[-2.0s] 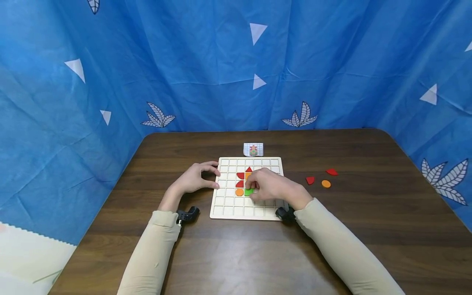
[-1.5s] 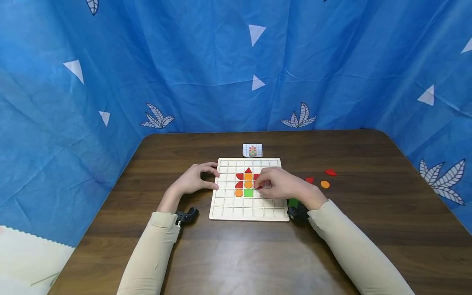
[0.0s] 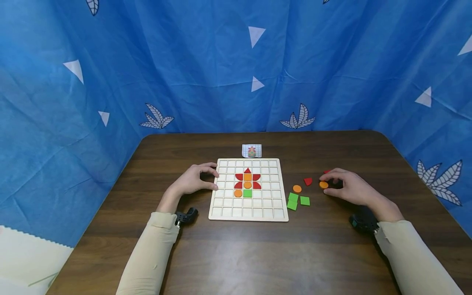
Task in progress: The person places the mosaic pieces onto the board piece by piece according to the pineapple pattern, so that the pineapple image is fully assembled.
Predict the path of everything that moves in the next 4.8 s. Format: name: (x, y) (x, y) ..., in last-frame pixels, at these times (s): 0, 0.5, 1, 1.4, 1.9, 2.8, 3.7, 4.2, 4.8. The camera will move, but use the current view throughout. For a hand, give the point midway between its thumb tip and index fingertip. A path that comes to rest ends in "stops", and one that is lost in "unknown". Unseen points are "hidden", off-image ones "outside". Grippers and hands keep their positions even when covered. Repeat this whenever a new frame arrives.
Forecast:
orange round mosaic piece: (324, 184) (324, 185) (320, 181) (297, 178) (262, 180) (257, 193) stops
right hand: (324, 188) (324, 187) (320, 183) (297, 181) (262, 184) (255, 196) (288, 195) (302, 204) (306, 204)

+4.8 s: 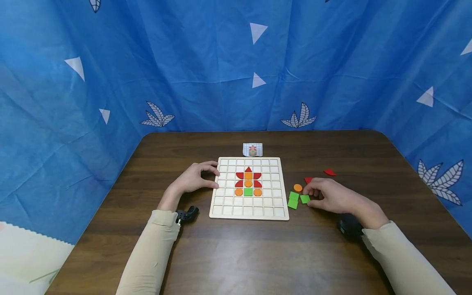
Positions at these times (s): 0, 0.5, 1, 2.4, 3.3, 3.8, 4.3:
green square mosaic piece: (305, 198) (304, 199) (287, 189) (238, 199) stops
right hand: (307, 203) (306, 203) (288, 193) (239, 202) (260, 193) (287, 187) (298, 190)

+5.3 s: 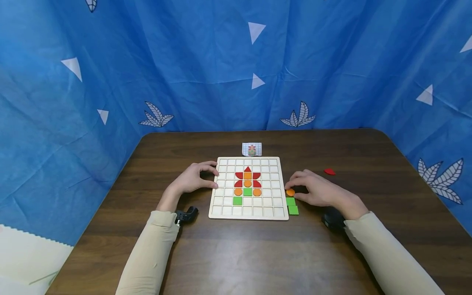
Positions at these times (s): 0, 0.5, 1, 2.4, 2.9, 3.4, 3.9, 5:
orange round mosaic piece: (291, 193) (293, 191) (284, 187) (247, 201) stops
right hand: (290, 195) (293, 195) (284, 190) (259, 198) (287, 202) (297, 204) (298, 204) (290, 199)

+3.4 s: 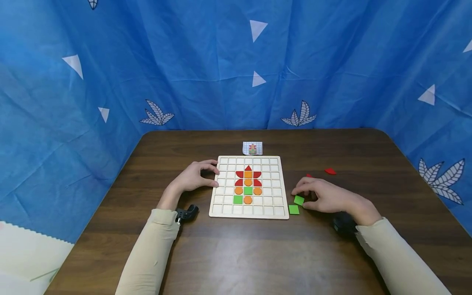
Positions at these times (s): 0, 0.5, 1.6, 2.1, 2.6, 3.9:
green square mosaic piece: (299, 200) (296, 198) (288, 193) (261, 195) (258, 199) (258, 200)
right hand: (297, 203) (298, 203) (291, 198) (263, 200) (261, 203) (297, 205)

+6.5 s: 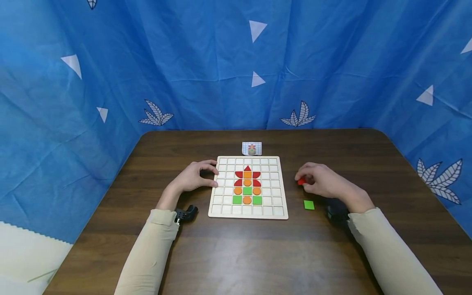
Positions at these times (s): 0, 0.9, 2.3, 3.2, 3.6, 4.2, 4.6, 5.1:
red quarter-circle mosaic piece: (301, 181) (260, 186) (237, 208) stops
right hand: (300, 185) (258, 191) (234, 211) (236, 211) (264, 209) (302, 207) (312, 210) (312, 211)

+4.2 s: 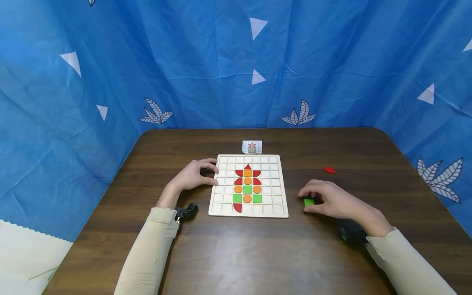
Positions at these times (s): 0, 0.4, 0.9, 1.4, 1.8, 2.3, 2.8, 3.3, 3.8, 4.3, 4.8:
green square mosaic piece: (309, 202) (309, 203) (309, 205) (290, 195) (265, 196) (250, 206) (248, 207) stops
right hand: (302, 206) (312, 209) (312, 210) (292, 200) (266, 201) (251, 210) (250, 210) (247, 212) (248, 213) (264, 195) (302, 171)

